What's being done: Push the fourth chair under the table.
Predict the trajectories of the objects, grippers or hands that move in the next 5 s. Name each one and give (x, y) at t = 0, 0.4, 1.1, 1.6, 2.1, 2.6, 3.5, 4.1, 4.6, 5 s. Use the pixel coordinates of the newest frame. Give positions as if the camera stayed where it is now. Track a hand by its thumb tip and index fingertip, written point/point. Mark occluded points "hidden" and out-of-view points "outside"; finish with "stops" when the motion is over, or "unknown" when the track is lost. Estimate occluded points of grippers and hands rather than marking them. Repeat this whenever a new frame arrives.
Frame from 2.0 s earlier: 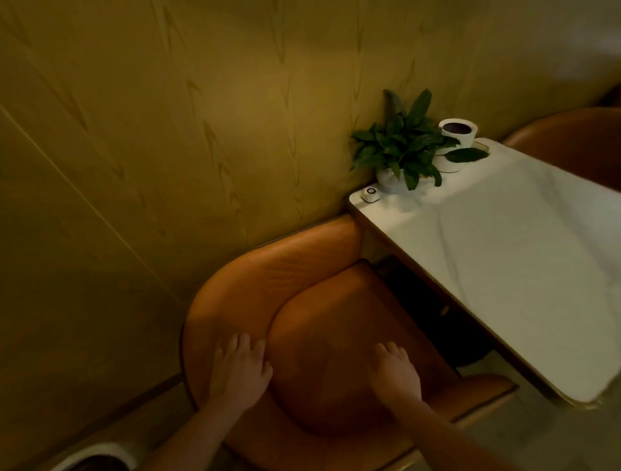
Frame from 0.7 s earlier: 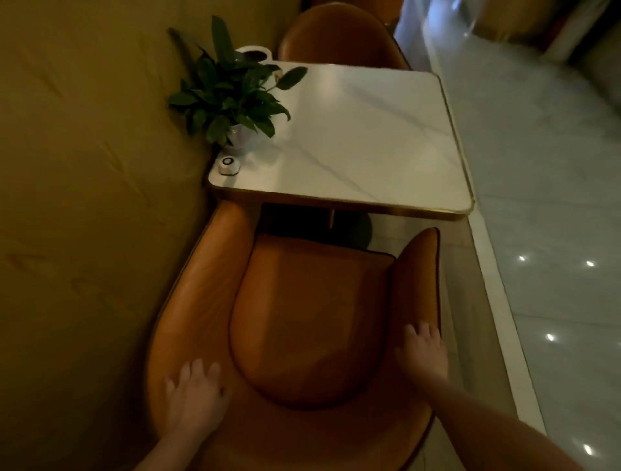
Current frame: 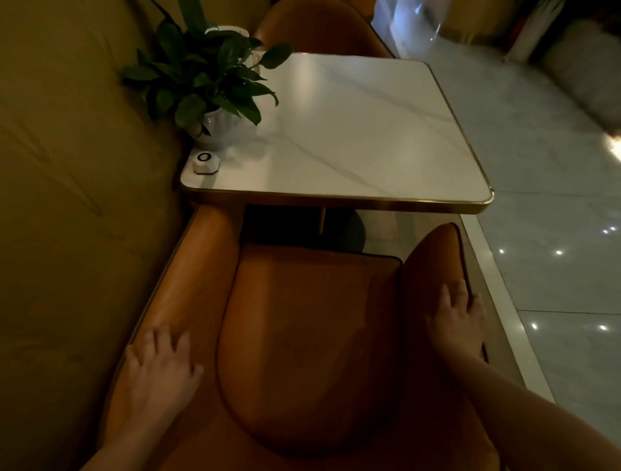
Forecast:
orange leather tub chair: (306, 359) (306, 357) (311, 346) (314, 339) (315, 334) (320, 327) (314, 326) (315, 329) stops
left hand: (193, 383)/(180, 349) (183, 342)/(182, 312) (182, 349)/(188, 309) (199, 319)/(194, 290) (203, 321)/(197, 289) (207, 317)/(200, 279) (193, 309)/(192, 272) (196, 310)/(194, 274) (197, 313)/(194, 275) (201, 318)/(194, 277)
right hand: (426, 315)/(448, 284) (430, 311)/(445, 270) (425, 294)/(440, 251) (425, 282)/(437, 240) (422, 286)/(421, 249) (422, 283)/(421, 243) (417, 284)/(416, 245) (417, 282)/(417, 247) (419, 283)/(418, 247) (414, 279)/(417, 249)

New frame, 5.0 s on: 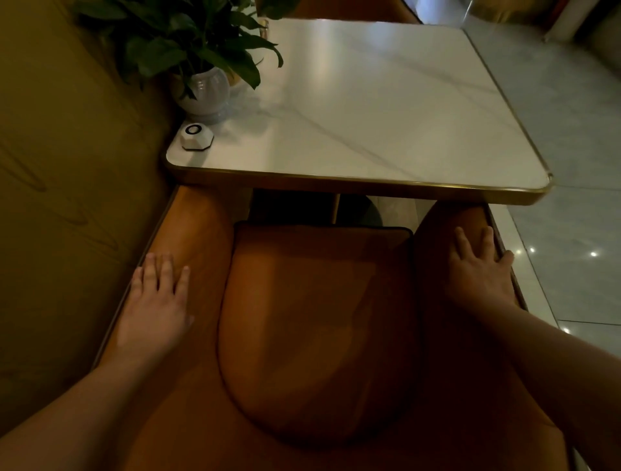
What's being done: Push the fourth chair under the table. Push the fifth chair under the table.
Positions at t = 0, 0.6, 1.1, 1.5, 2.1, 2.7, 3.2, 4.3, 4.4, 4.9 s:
orange leather tub chair: (318, 345) (379, 200) stops
left hand: (184, 321)/(177, 271) (244, 300)/(208, 239) (245, 315)/(196, 224) (325, 290)/(266, 165) outside outside outside outside outside outside
right hand: (444, 283)/(448, 246) (442, 301)/(457, 242) (467, 297)/(486, 227) (573, 290)/(597, 205) outside outside outside outside outside outside

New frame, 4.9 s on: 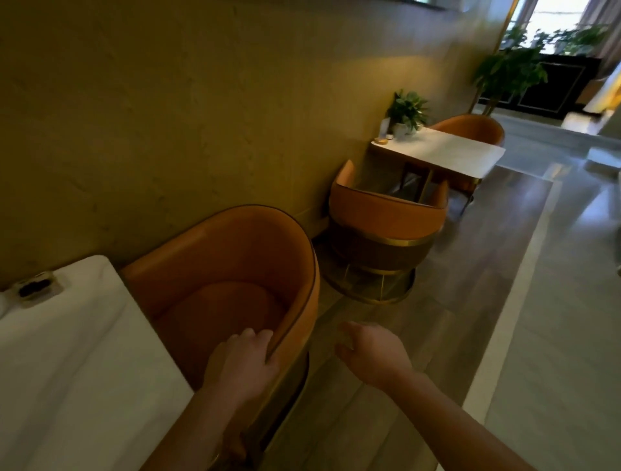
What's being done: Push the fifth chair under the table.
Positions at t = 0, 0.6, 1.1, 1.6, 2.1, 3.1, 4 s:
orange leather tub chair: (223, 311) (223, 311) (223, 311) (223, 311) (223, 311) (237, 300) (247, 307)
left hand: (295, 334)/(286, 310) (289, 275)/(271, 266) (260, 241)/(239, 238) (270, 250)/(252, 259) (292, 259)/(280, 271) (283, 284)/(282, 300) (296, 304)/(290, 320)
right hand: (343, 324)/(344, 316) (323, 244)/(322, 246) (280, 210)/(274, 210) (257, 219)/(249, 223) (254, 226)/(248, 230) (198, 239)/(186, 247) (220, 241)/(207, 247)

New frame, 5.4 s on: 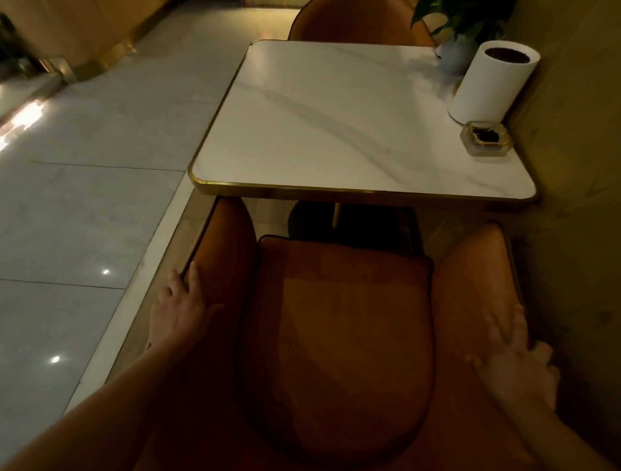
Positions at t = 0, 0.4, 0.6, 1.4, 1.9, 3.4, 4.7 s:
orange leather tub chair: (335, 359) (341, 346) (343, 342) (351, 336) (363, 331) (369, 332) (396, 380)
left hand: (223, 304)/(192, 261) (223, 297)/(194, 257) (227, 294)/(198, 255) (232, 297)/(202, 258) (241, 301)/(210, 261) (256, 287)/(234, 249) (274, 290)/(253, 238)
right hand: (463, 351)/(491, 306) (466, 348)/(489, 301) (470, 338)/(491, 291) (475, 324)/(494, 279) (481, 317)/(498, 270) (488, 312)/(510, 268) (480, 296)/(501, 249)

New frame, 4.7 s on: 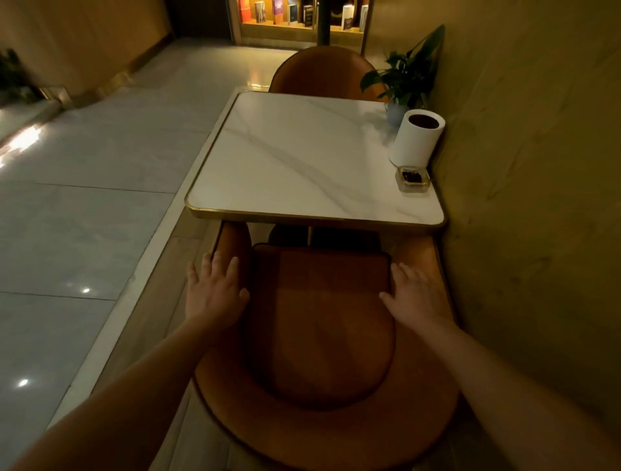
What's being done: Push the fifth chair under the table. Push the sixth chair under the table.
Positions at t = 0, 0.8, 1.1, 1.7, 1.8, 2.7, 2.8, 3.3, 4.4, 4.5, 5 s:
left hand: (246, 284)/(233, 250) (155, 331)/(132, 293) (65, 341)/(37, 302) outside outside unknown
right hand: (380, 288)/(396, 258) (272, 304)/(283, 259) (173, 308)/(188, 262) outside outside unknown

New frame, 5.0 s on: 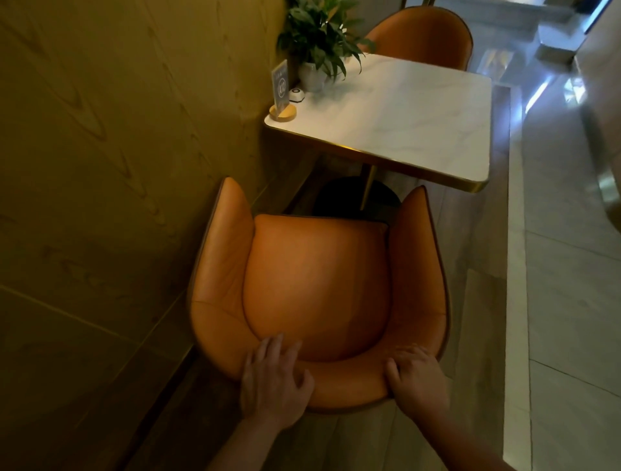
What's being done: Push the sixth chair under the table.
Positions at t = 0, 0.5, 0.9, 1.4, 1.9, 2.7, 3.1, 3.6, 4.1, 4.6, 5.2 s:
orange leather tub chair: (317, 296) (312, 278) (310, 269) (311, 272) (311, 271) (301, 268) (305, 266) (311, 263) stops
left hand: (309, 374)/(300, 345) (275, 322)/(274, 297) (267, 300)/(266, 280) (245, 259)/(239, 235) (228, 241)/(231, 216) (228, 229)/(235, 206) (234, 221)/(247, 199) (232, 218)/(245, 199) (239, 216)/(248, 195) (244, 214)/(251, 193) (259, 208)/(257, 193)
right hand: (389, 358)/(387, 367) (353, 340)/(357, 359) (373, 296)/(380, 286) (384, 287)/(405, 259) (386, 281)/(402, 255) (379, 273)/(399, 248) (389, 260)/(412, 229) (399, 253)/(418, 220) (403, 251)/(420, 219) (402, 242)/(420, 217) (381, 244)/(401, 219)

